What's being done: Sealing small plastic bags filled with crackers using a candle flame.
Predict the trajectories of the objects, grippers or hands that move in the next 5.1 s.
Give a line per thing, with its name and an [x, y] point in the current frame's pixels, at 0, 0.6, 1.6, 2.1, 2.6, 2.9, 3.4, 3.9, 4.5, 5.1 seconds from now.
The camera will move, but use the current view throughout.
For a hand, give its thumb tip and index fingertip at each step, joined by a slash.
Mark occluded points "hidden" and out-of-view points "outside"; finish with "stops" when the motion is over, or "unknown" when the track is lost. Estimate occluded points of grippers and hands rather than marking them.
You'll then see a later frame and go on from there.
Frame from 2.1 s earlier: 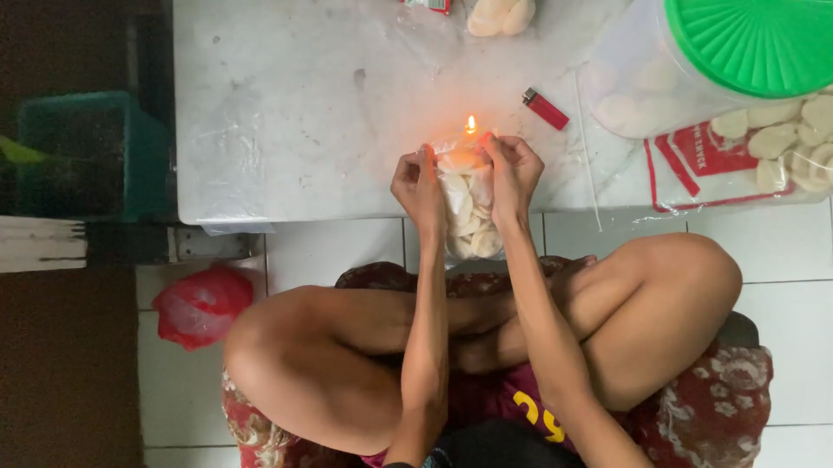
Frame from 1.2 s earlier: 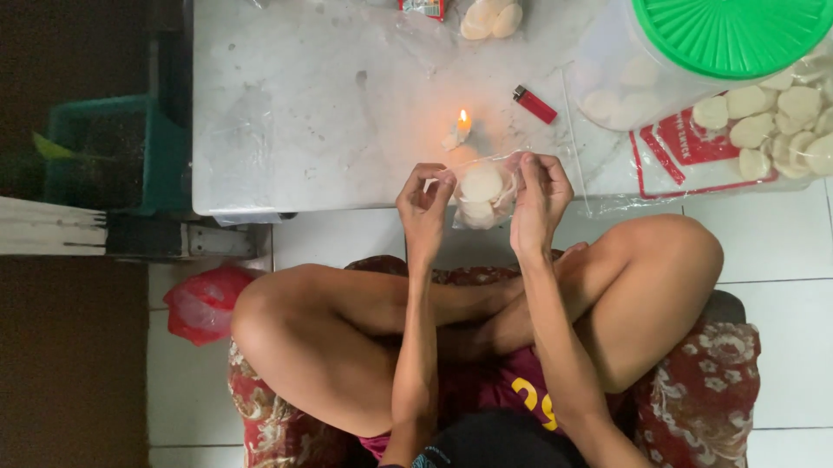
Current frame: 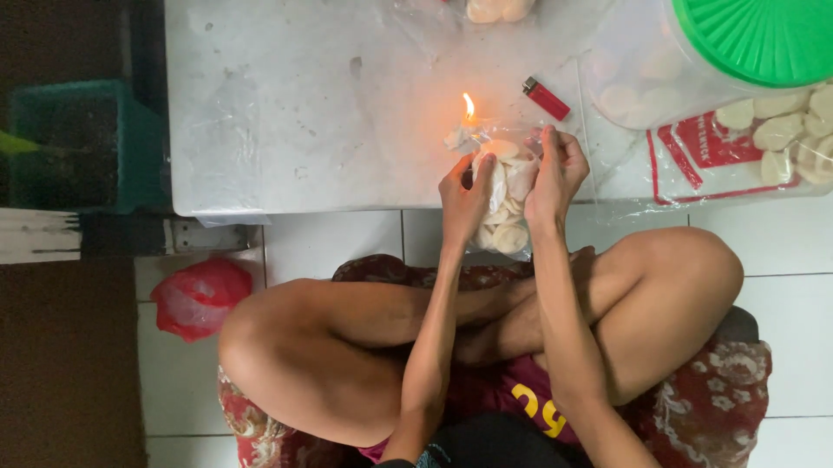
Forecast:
small clear plastic bag of crackers: [505, 192] [509, 191] [489, 207] [482, 216] [491, 210] [488, 206] [488, 199] [484, 188] [480, 189] [476, 188]
left hand: [490, 157]/[491, 159] [496, 153]/[497, 158] [458, 188]/[422, 174] [448, 188]/[426, 189] [476, 176]/[470, 172] [469, 163]/[467, 173] [457, 149]/[463, 159] [450, 141]/[452, 151] [448, 133]/[451, 146] [441, 133]/[444, 146]
right hand: [550, 128]/[542, 137] [556, 128]/[547, 136] [533, 165]/[525, 169] [516, 175]/[522, 174] [523, 161]/[530, 161] [498, 158]/[505, 153] [509, 139]/[513, 137] [506, 121]/[512, 123] [506, 118]/[522, 129] [497, 116]/[512, 131]

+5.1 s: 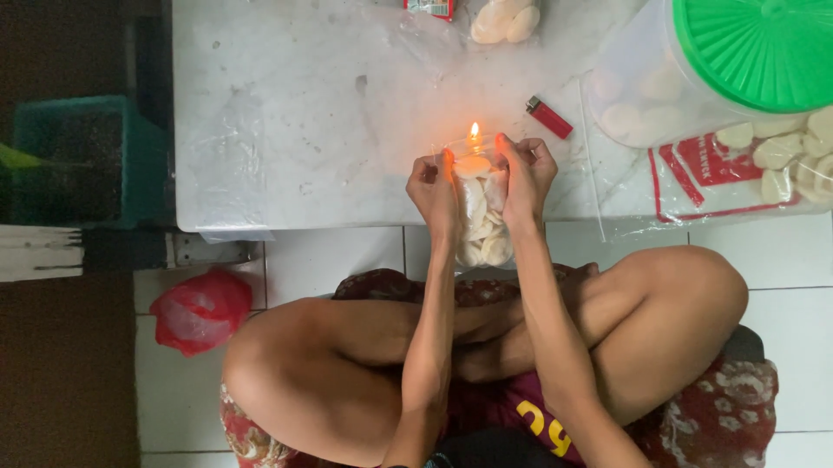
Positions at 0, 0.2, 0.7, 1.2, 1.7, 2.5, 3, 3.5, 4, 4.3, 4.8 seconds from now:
small clear plastic bag of crackers: [482, 208] [485, 207] [482, 206] [471, 217] [504, 234] [508, 239] [508, 235] [501, 239] [515, 245] [506, 252] [527, 244]
left hand: [447, 154]/[450, 166] [450, 154]/[455, 166] [444, 153]/[448, 166] [432, 182]/[435, 202] [482, 235]/[474, 220] [467, 224]/[466, 229] [467, 220]/[442, 223] [458, 218]/[466, 217] [462, 229]/[473, 233] [465, 234]/[471, 240] [474, 238]/[480, 248]
right hand: [502, 137]/[517, 152] [508, 136]/[521, 153] [502, 135]/[513, 150] [501, 184]/[519, 176] [555, 206]/[568, 210] [559, 208]/[574, 216] [556, 203]/[572, 213] [559, 203]/[570, 208] [561, 211]/[572, 211] [558, 218]/[572, 216] [591, 210]/[589, 207]

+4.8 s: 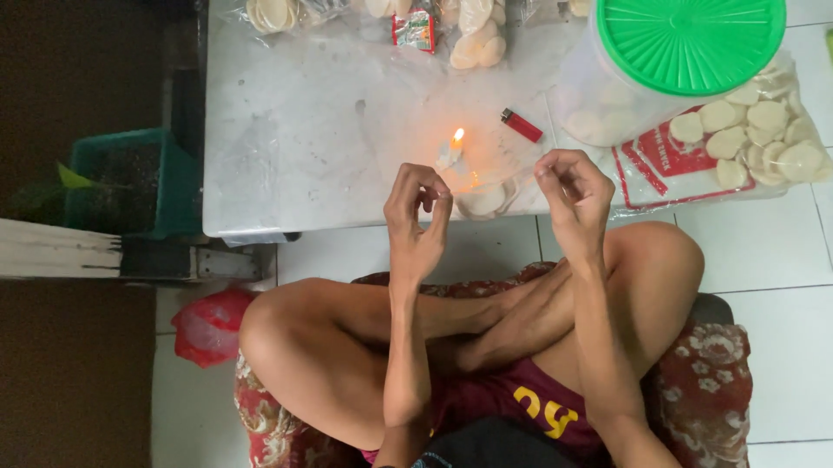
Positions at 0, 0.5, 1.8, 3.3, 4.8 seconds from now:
small clear plastic bag of crackers: [488, 195] [510, 205] [519, 203] [527, 219] [523, 224]
left hand: [443, 189]/[447, 194] [496, 208]/[492, 202] [532, 222]/[529, 227] [542, 217]/[525, 199] [533, 238]/[531, 245]
right hand: [539, 167]/[537, 165] [536, 170]/[529, 170] [545, 188]/[552, 170] [546, 204]/[552, 196] [532, 241]/[535, 229]

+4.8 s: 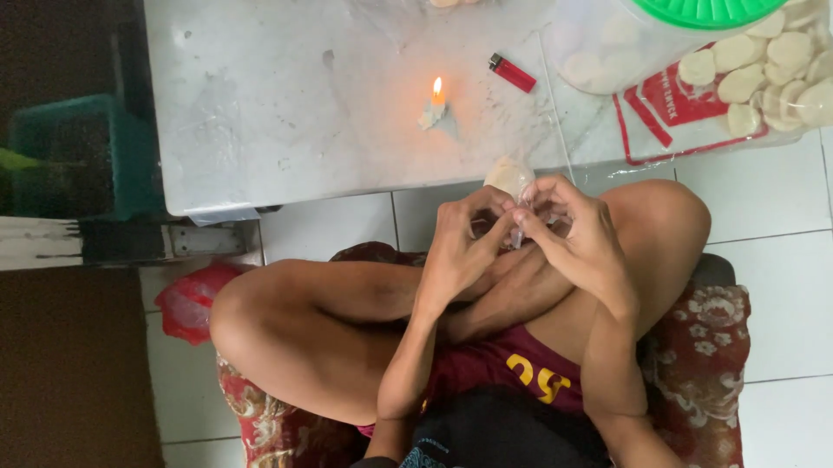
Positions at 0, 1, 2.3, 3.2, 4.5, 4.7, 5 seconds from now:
small clear plastic bag of crackers: [509, 195] [508, 197] [508, 232] [507, 262] [501, 258] [498, 261] [485, 243]
left hand: [520, 212]/[518, 220] [511, 229]/[507, 219] [510, 225]/[504, 240] [506, 231]/[496, 240] [489, 229]/[485, 236] [490, 216]/[483, 236] [485, 216]/[481, 240]
right hand: [519, 213]/[523, 199] [522, 205]/[524, 204] [523, 215]/[520, 234] [516, 239]/[527, 267] [508, 221]/[506, 242] [503, 225]/[503, 243] [499, 235]/[500, 248]

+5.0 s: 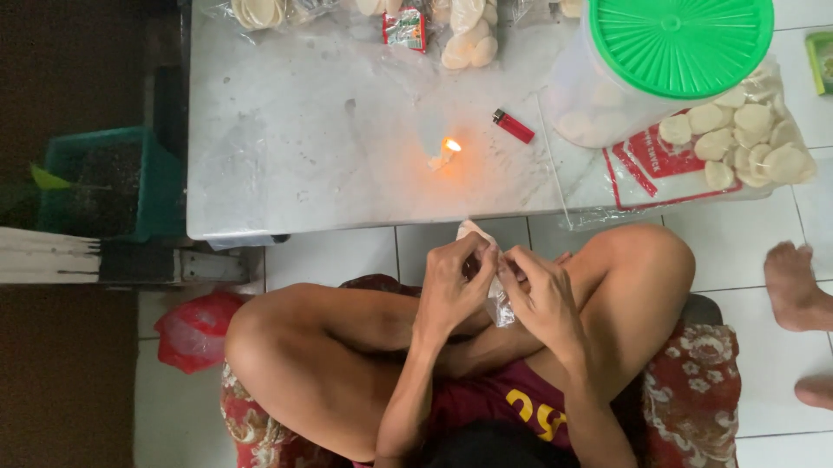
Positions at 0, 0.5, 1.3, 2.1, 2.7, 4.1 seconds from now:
small clear plastic bag of crackers: [492, 270] [494, 246] [502, 266] [512, 273] [499, 260] [472, 212]
left hand: [493, 245]/[489, 267] [499, 326]/[491, 216] [500, 277]/[506, 234] [479, 266]/[470, 261] [469, 262]/[470, 245] [430, 179]/[434, 192]
right hand: [505, 265]/[505, 277] [523, 234]/[514, 237] [543, 244]/[548, 225] [559, 244]/[550, 259] [546, 238]/[538, 251] [487, 158]/[495, 157]

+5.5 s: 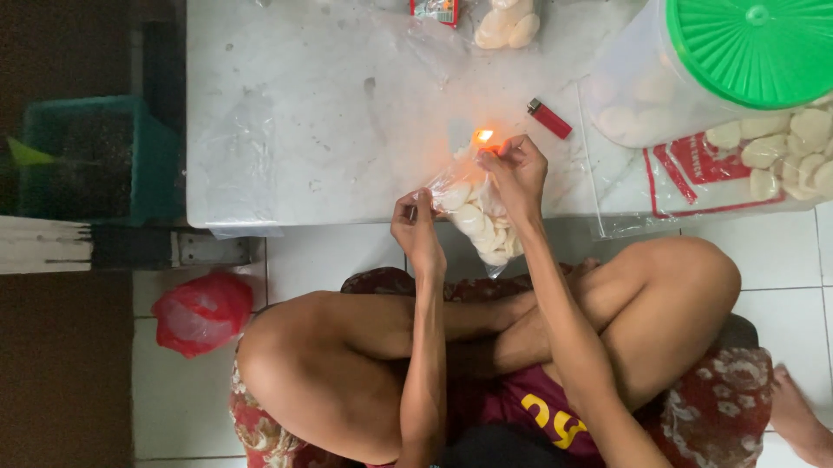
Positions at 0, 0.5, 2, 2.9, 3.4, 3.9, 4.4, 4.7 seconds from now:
small clear plastic bag of crackers: [476, 212] [494, 222] [503, 209] [541, 216] [560, 257] [567, 286] [561, 288] [547, 284]
left hand: [425, 191]/[425, 203] [453, 195]/[456, 199] [515, 191]/[489, 169] [567, 238]/[529, 187] [581, 291]/[554, 227] [583, 329]/[574, 257] [574, 325]/[561, 255] [558, 321]/[548, 250]
right hand: [479, 154]/[498, 156] [535, 180]/[550, 196] [504, 150]/[503, 161] [551, 176]/[554, 185] [579, 253]/[588, 232] [594, 279]/[588, 273] [583, 299]/[616, 264] [593, 271]/[588, 270]

